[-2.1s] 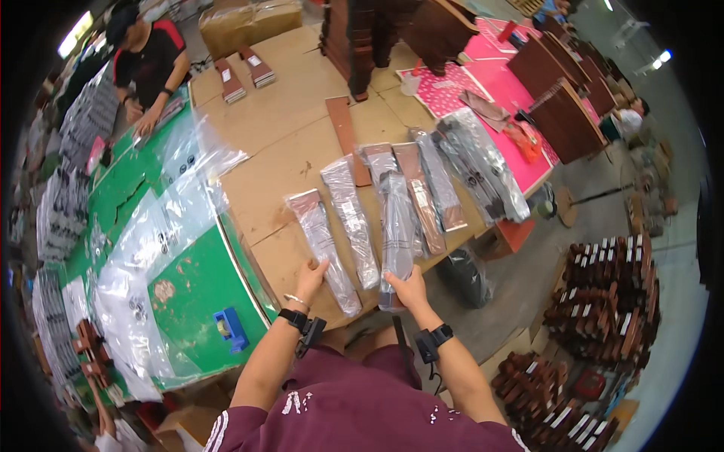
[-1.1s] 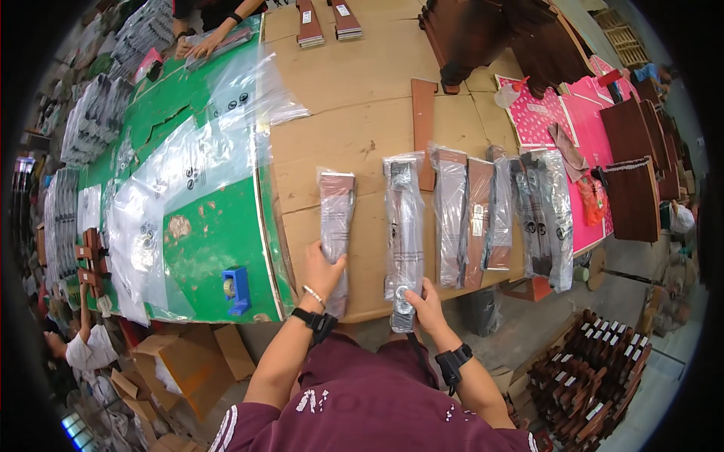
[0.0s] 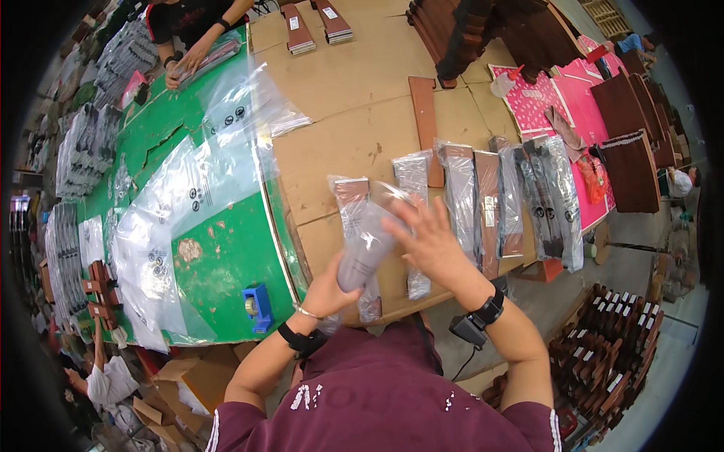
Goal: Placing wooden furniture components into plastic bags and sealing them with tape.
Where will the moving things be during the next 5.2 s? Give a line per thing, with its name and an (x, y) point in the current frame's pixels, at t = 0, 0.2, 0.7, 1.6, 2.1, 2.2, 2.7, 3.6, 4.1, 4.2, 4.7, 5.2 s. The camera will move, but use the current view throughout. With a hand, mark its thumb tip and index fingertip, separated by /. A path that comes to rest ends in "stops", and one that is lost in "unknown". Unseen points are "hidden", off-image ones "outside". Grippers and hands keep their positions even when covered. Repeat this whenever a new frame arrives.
bagged tapered wooden piece: (415, 198) (415, 198) (415, 222) (409, 235) (414, 238) (414, 238) (414, 238) (414, 238) (414, 238) (414, 238) hidden hidden
bagged tapered wooden piece: (364, 249) (340, 244) (353, 251) (357, 245) stops
bagged tapered wooden piece: (460, 206) (460, 206) (460, 206) (460, 206) (465, 203) (465, 208) (454, 215) (404, 255) (366, 257) (379, 255) (411, 240) (411, 240)
bagged tapered wooden piece with label: (489, 211) (489, 211) (489, 211) (489, 211) (489, 211) (489, 211) (489, 211) (489, 211) (489, 211) (489, 211) (489, 211) (475, 231)
left hand: (362, 295)/(350, 253) (354, 267)/(333, 245) (368, 272)/(335, 256) (375, 268)/(342, 247) (364, 270)/(330, 245) (361, 270)/(330, 247) (360, 265)/(342, 249) (350, 254)/(334, 234) (340, 248)/(314, 228) (367, 248)/(338, 223) (369, 265)/(356, 231) (353, 270)/(340, 244)
right hand: (406, 251)/(388, 230) (399, 254)/(407, 224) (403, 249)/(427, 218) (399, 261)/(420, 235) (449, 241)/(473, 220) (453, 239)/(477, 220) (453, 242)/(450, 229) (425, 294)/(390, 287) (382, 311)/(367, 291) (386, 297)/(397, 265) (416, 261)/(440, 245) (461, 252)/(481, 235)

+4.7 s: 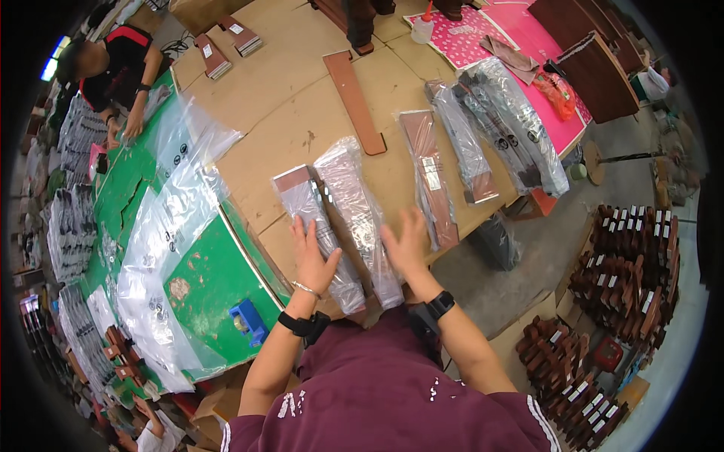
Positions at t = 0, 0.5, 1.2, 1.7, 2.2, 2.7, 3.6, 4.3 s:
bagged tapered wooden piece: hidden hidden hidden hidden hidden hidden (296, 189) (316, 243)
bagged tapered wooden piece: (318, 235) (318, 235) hidden hidden (294, 243) (293, 244) (301, 220) hidden
bagged tapered wooden piece with label: (430, 177) (418, 184) (309, 243) (309, 246) (282, 275) (281, 276) (241, 260) hidden
left hand: (335, 252)/(311, 222) (319, 261)/(299, 239) (327, 242)/(294, 227) (314, 250)/(329, 248) (302, 281)/(321, 270) (278, 272)/(297, 260) (309, 287)/(263, 227) (302, 266)/(300, 265)
right hand: (382, 233)/(404, 210) (424, 209)/(441, 186) (330, 258)/(347, 232) (319, 239)/(331, 231) (301, 278)/(313, 253) (304, 276)/(318, 250) (309, 296)/(280, 245) (314, 253)/(294, 210)

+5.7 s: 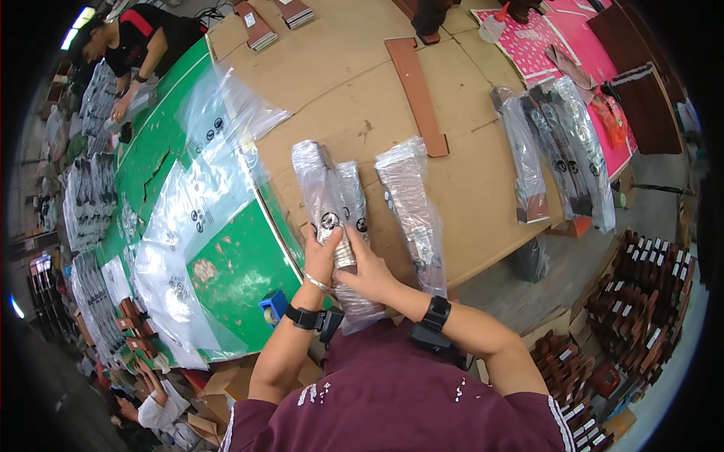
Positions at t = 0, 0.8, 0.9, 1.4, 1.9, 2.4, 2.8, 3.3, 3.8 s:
bagged tapered wooden piece: (330, 232) (351, 236) (350, 238) (357, 239) (381, 228) (393, 242) stops
bagged tapered wooden piece: (524, 156) (524, 156) (524, 156) (524, 156) (524, 156) (520, 149) (513, 149) (431, 281) (350, 271)
left hand: (340, 231)/(325, 214) (339, 249)/(330, 238) (333, 252)/(326, 241) (319, 250)/(346, 247) (352, 237)/(369, 232) (340, 251)/(316, 235) (355, 286)/(320, 266) (411, 310)/(397, 275) (325, 317)/(345, 276)
right hand: (335, 274)/(351, 226) (338, 297)/(355, 244) (340, 295)/(355, 245) unknown

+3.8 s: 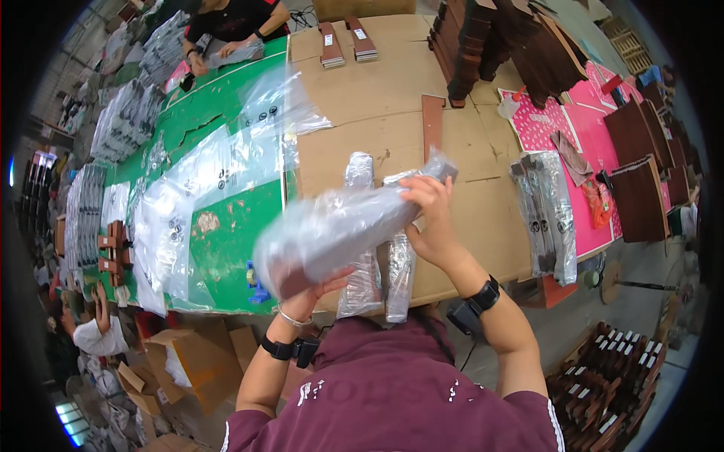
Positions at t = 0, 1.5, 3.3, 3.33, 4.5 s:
bagged tapered wooden piece: (345, 226) (350, 233) (358, 233) stops
bagged tapered wooden piece: (559, 215) (559, 215) (518, 174) (509, 172) (469, 151)
left hand: (310, 264)/(335, 246) (319, 222)/(342, 228) (353, 284)/(341, 239) (353, 284)/(340, 239) (322, 274)/(326, 250)
right hand: (410, 220)/(404, 196) (379, 225)/(358, 232) (536, 220)/(550, 194) (528, 221)/(540, 192) (451, 224)/(441, 186)

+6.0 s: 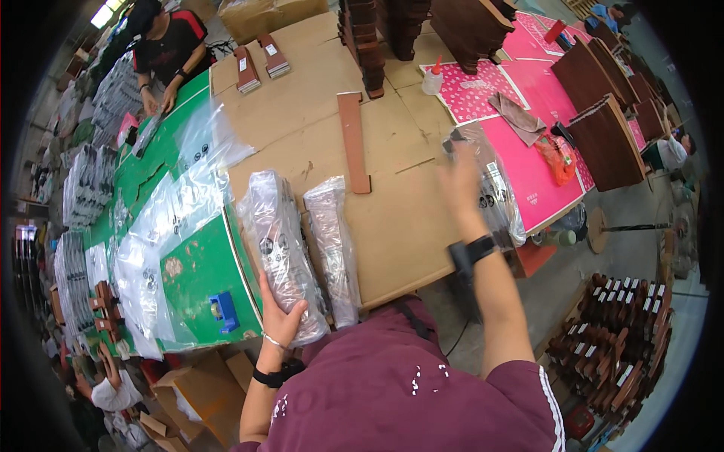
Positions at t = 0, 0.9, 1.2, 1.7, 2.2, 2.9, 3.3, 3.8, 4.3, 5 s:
bagged tapered wooden piece with label: (477, 186) (417, 200) (358, 233) (329, 254) (323, 248) (325, 256) (325, 256) hidden hidden hidden
bagged tapered wooden piece with label: (497, 181) (497, 181) (497, 181) (497, 181) (497, 181) (468, 186) (347, 255) (327, 250) stops
bagged tapered wooden piece: hidden hidden hidden hidden hidden hidden (468, 203) (468, 203) (468, 203) (358, 239)
right hand: (439, 169)/(455, 145) (417, 218)/(411, 192) (359, 226)/(362, 217) (333, 257)/(353, 241) (334, 250)/(344, 242) (468, 211)/(486, 206) (370, 274)/(362, 272) (328, 286)/(352, 256) (438, 227)/(459, 215) (366, 289)/(389, 257)

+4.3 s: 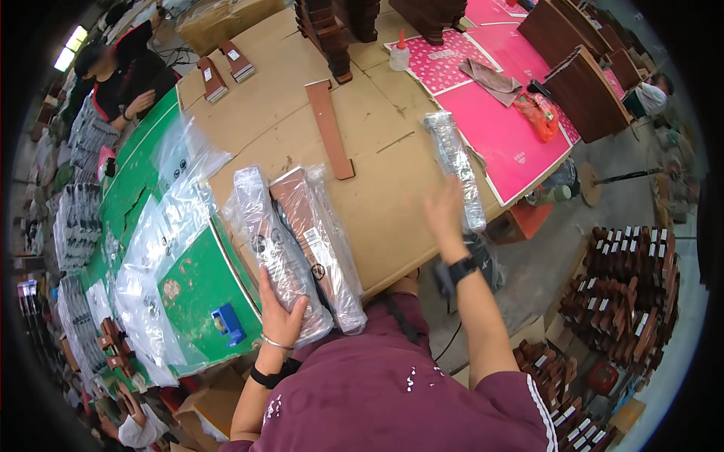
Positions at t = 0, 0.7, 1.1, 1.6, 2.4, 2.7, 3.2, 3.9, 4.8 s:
bagged tapered wooden piece: (274, 251) (279, 254) (288, 251) (289, 257) (297, 259) (283, 257) (280, 257) (310, 222) (391, 201)
bagged tapered wooden piece: (456, 169) (347, 225) (321, 242) (330, 246) (339, 246) (299, 249) stops
left hand: (307, 297)/(267, 264) (296, 293)/(254, 263) (305, 291)/(270, 262) (259, 261)/(255, 249) (248, 228)/(261, 222) (235, 231)/(252, 220) (274, 249)/(284, 253) (275, 253)/(253, 239) (288, 281)/(249, 257)
right hand: (428, 200)/(447, 184) (364, 275)/(382, 238) (337, 305)/(351, 253) (364, 233)/(360, 229) (355, 216)/(344, 224) (346, 220)/(351, 196) (280, 277)/(270, 231) (315, 219)/(323, 154) (391, 201)/(395, 176)

